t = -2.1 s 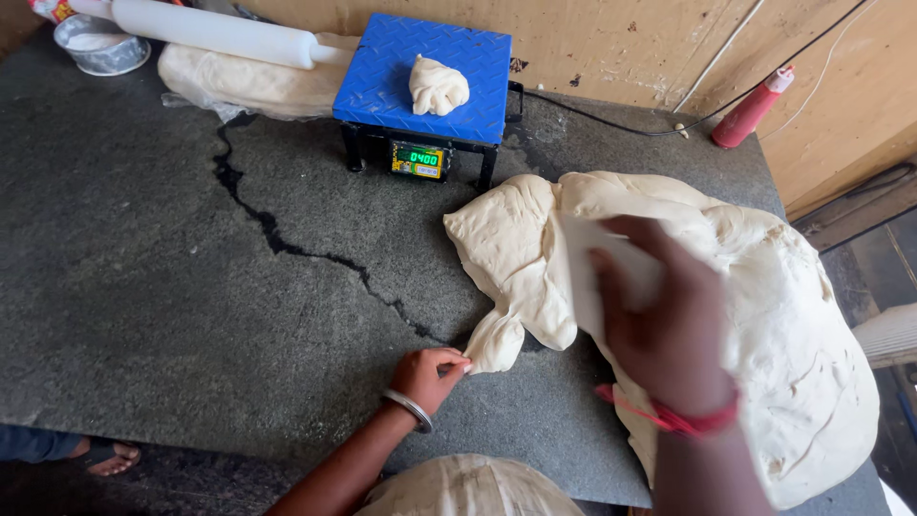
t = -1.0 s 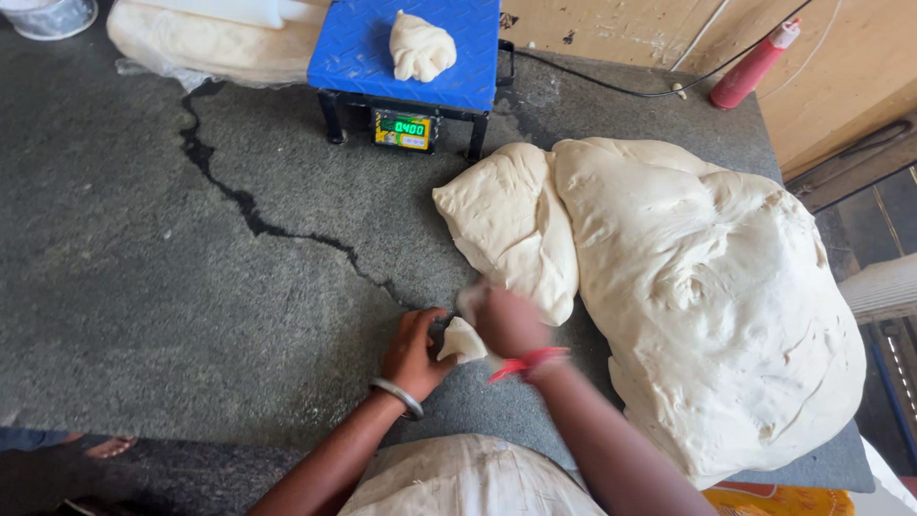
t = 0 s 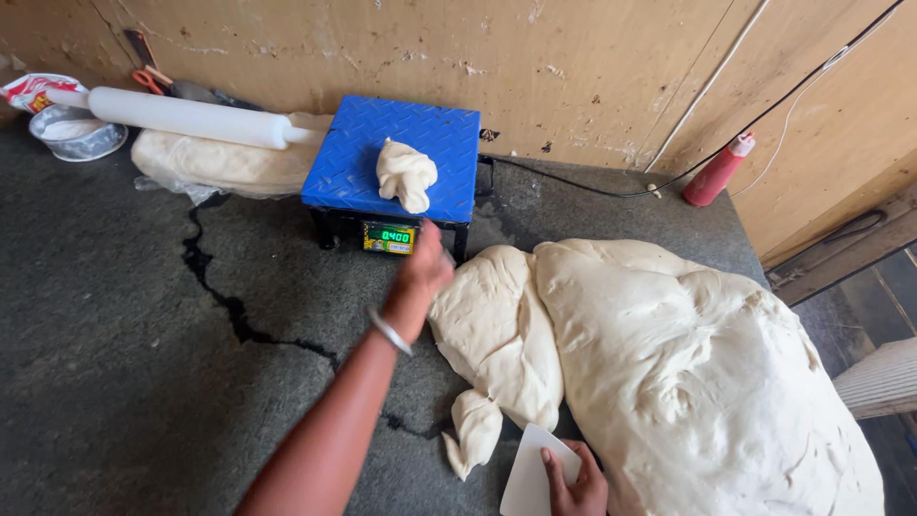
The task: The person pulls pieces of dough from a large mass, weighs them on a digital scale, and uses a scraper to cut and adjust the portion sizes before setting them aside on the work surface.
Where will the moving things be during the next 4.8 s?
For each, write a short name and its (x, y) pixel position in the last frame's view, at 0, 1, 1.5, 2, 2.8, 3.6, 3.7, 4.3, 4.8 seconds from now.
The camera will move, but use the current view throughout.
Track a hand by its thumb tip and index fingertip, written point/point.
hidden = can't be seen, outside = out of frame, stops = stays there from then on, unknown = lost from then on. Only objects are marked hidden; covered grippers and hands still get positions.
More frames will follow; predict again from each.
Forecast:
white plastic dough scraper: (536, 474) (532, 473) (525, 472) (524, 467) (518, 464) (522, 475) stops
small dough lump: (474, 430) (486, 431) (478, 431) (475, 426) (475, 426) (487, 436) (484, 437) (472, 448) (467, 453)
left hand: (441, 264)/(432, 225) (475, 486)/(485, 418) (466, 493)/(470, 443) (436, 338)/(438, 331) (431, 332)/(435, 343) (512, 459)/(498, 430) (516, 460)/(492, 428) outside/(470, 461) (463, 494)/(463, 465)
right hand: (548, 450)/(554, 445) (540, 442)/(550, 441) (529, 446)/(547, 445) (529, 438)/(546, 436) (524, 439)/(544, 434) (527, 449)/(548, 441) stops

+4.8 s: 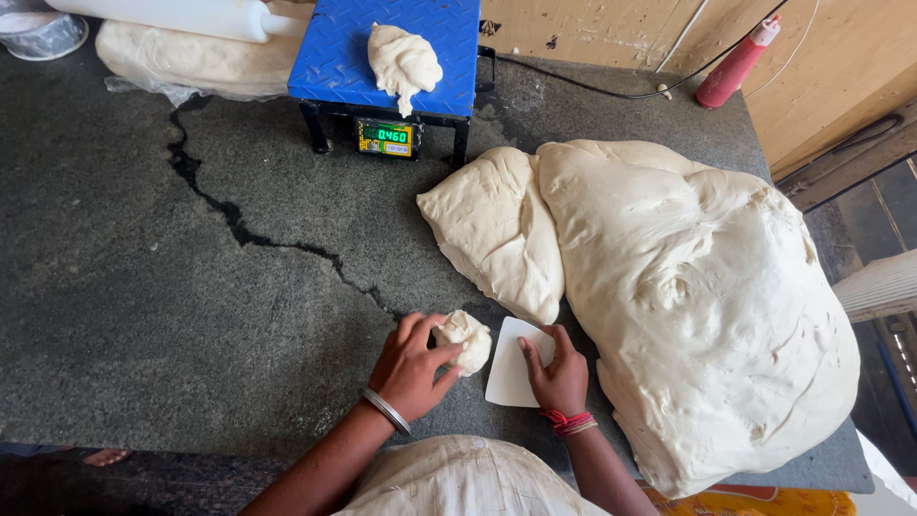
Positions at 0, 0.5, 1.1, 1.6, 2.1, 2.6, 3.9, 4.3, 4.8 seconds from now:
lumpy dough portion: (404, 62) (404, 62) (404, 62) (404, 62) (406, 55) (374, 214) (51, 182) stops
small dough lump: (463, 343) (464, 341) (468, 341) (459, 336) (459, 336) (459, 336) (466, 327) (428, 160) hidden
left hand: (459, 373)/(458, 349) (459, 364)/(451, 328) (457, 326)/(452, 289) (451, 311)/(417, 238) (390, 40)/(371, 36) (368, 242)/(365, 225) (470, 319)/(478, 297) (449, 164)/(439, 144) (477, 201)/(453, 190)

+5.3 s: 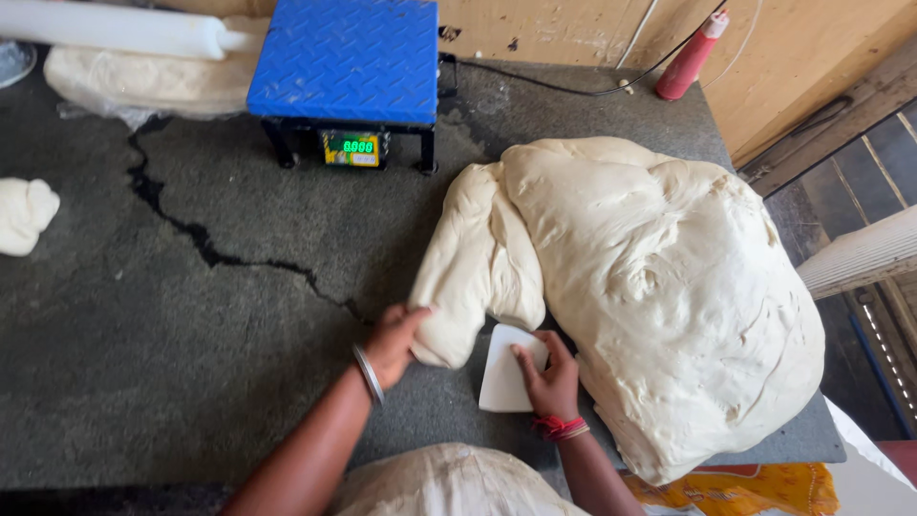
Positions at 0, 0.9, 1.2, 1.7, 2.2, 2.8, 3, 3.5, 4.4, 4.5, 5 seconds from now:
white plastic dough scraper: (510, 370) (377, 246) (366, 198) (391, 160) (417, 178) (501, 336) (522, 387) (525, 368) (524, 376) stops
rounded dough portion: hidden (418, 334) (425, 337) (423, 363) (425, 369) (373, 369) (347, 339) (337, 18) (335, 36) stops
medium slab of dough: (473, 261) (468, 227) (445, 279) (467, 249) stops
left hand: (431, 309)/(436, 308) (406, 349)/(390, 340) (408, 351)/(394, 346) (413, 376)/(405, 364) (413, 389)/(409, 372) (339, 356)/(364, 339) (302, 319)/(329, 297) (387, 101)/(379, 108) (444, 369)/(437, 351) (442, 369)/(427, 355) (424, 362)/(427, 344)
right hand: (515, 346)/(527, 340) (377, 247)/(387, 236) (392, 218)/(392, 207) (408, 165)/(418, 132) (429, 185)/(435, 171) (485, 312)/(498, 288) (514, 358)/(522, 347) (519, 345)/(524, 343) (515, 347)/(526, 348) (514, 346)/(524, 346) (512, 344)/(521, 342)

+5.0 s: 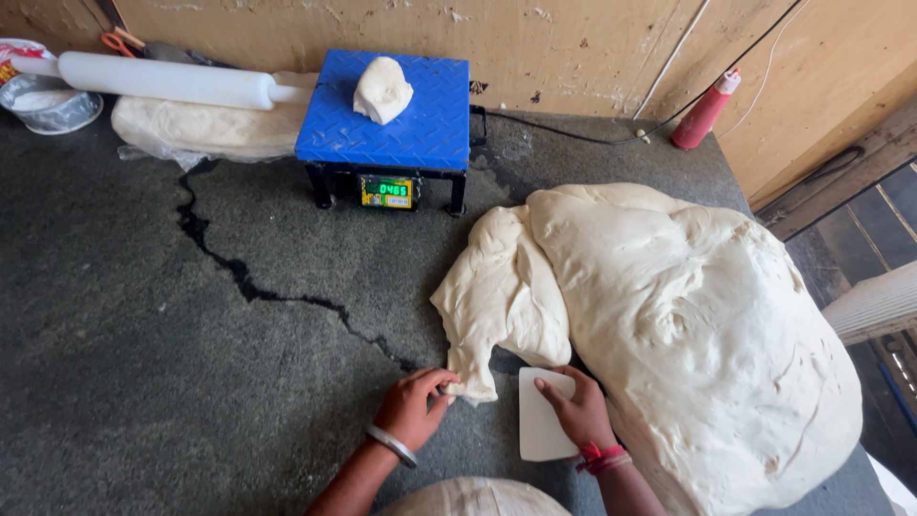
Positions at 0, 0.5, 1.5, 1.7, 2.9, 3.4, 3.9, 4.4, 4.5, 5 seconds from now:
white plastic dough scraper: (546, 414) (538, 385) (535, 400) (537, 405) (439, 220) (426, 248) (419, 229) (437, 326) (462, 265) (454, 321)
rounded dough portion: (383, 90) (383, 90) (215, 300) (77, 209) (89, 214) stops
oblong dough portion: hidden hidden hidden hidden hidden hidden hidden (464, 386) (473, 369) (469, 381)
medium slab of dough: (500, 294) (500, 294) (500, 294) (500, 294) (489, 306) (497, 259) (479, 266) (515, 280) stops
left hand: (452, 399)/(456, 381) (386, 119)/(357, 98) (163, 323)/(171, 295) (41, 282)/(35, 275) (447, 359)/(446, 342) (448, 358)/(446, 327) (446, 360)/(444, 330) (458, 407)/(415, 334) (457, 412)/(453, 345) (449, 409)/(458, 360)
right hand: (539, 383)/(547, 380) (535, 361)/(544, 352) (529, 369)/(545, 364) (533, 375)/(545, 374) (447, 235)/(449, 215) (433, 257)/(442, 257) (418, 241)/(430, 235) (431, 305)/(454, 302) (463, 246)/(482, 254) (459, 325)/(473, 317)

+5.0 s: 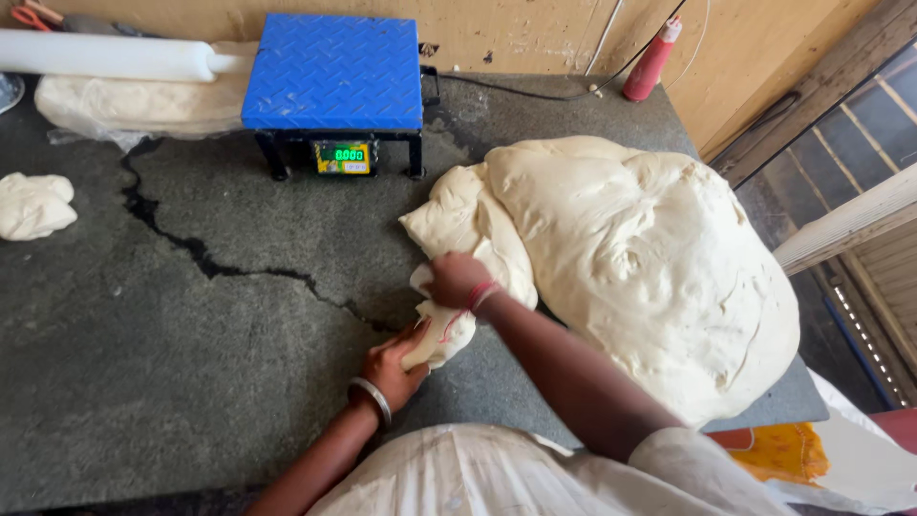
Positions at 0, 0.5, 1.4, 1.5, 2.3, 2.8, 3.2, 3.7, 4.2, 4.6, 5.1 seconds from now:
white plastic dough scraper: (423, 280) (525, 370) (527, 359) (526, 360) (522, 355) (523, 354) (521, 351) (522, 355) (517, 357) (516, 360) (450, 235)
oblong dough portion: (441, 334) (407, 332) (332, 63) stops
medium slab of dough: (473, 229) (473, 229) (473, 229) (473, 229) (473, 229) (473, 229) (473, 224) (470, 235) (470, 235) (473, 238) (446, 229)
left hand: (424, 361)/(428, 314) (380, 339)/(384, 309) (466, 301)/(456, 255) (454, 309)/(451, 266) (431, 303)/(428, 298) (454, 286)/(430, 266) (457, 333)/(451, 329) (427, 320)/(409, 290) (424, 312)/(402, 287) (443, 309)/(436, 299) (426, 335)/(421, 332)
right hand: (427, 282)/(441, 274) (519, 350)/(517, 351) (525, 340)/(521, 342) (524, 340)/(521, 341) (518, 335)/(521, 336) (518, 334)/(521, 335) (517, 332)/(519, 331) (519, 336)/(521, 337) (511, 334)/(517, 336) (514, 339)/(521, 339) (453, 244)/(449, 216)

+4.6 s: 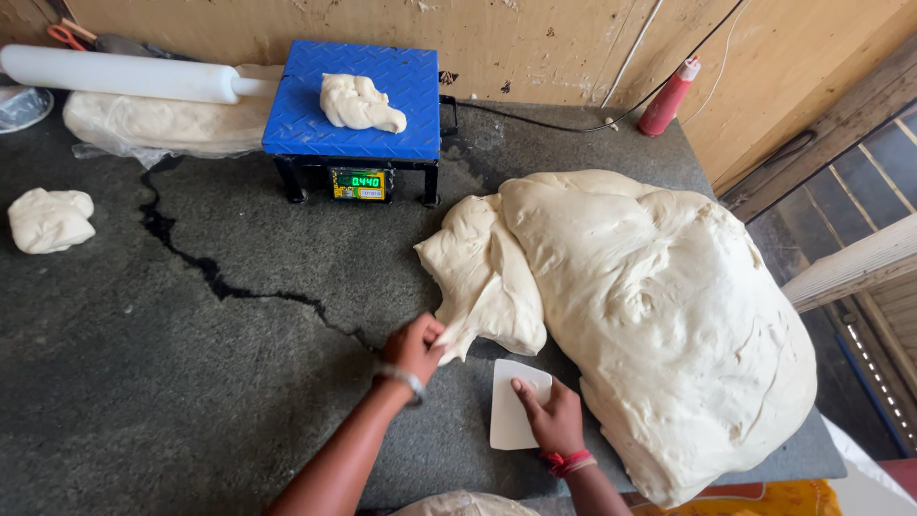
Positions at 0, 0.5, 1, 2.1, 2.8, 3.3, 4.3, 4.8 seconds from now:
white plastic dough scraper: (517, 406) (464, 284) (467, 403) (541, 405) (539, 405) (530, 405) (541, 386) (529, 387)
oblong dough portion: (358, 103) (358, 103) (358, 103) (358, 103) (358, 103) (358, 103) (371, 88) (371, 341)
medium slab of dough: (481, 275) (454, 264) (478, 274) stops
left hand: (446, 345)/(439, 334) (427, 371)/(422, 367) (418, 375)/(417, 373) (486, 387)/(480, 303) (466, 376)/(451, 328) (453, 378)/(437, 323) (407, 111)/(374, 58) (387, 374)/(384, 349)
right hand: (516, 384)/(523, 383) (467, 293)/(464, 264) (457, 386)/(467, 365) (544, 385)/(540, 379) (542, 385)/(541, 381) (529, 383)/(531, 381) (543, 382)/(548, 373) (535, 365)/(537, 364)

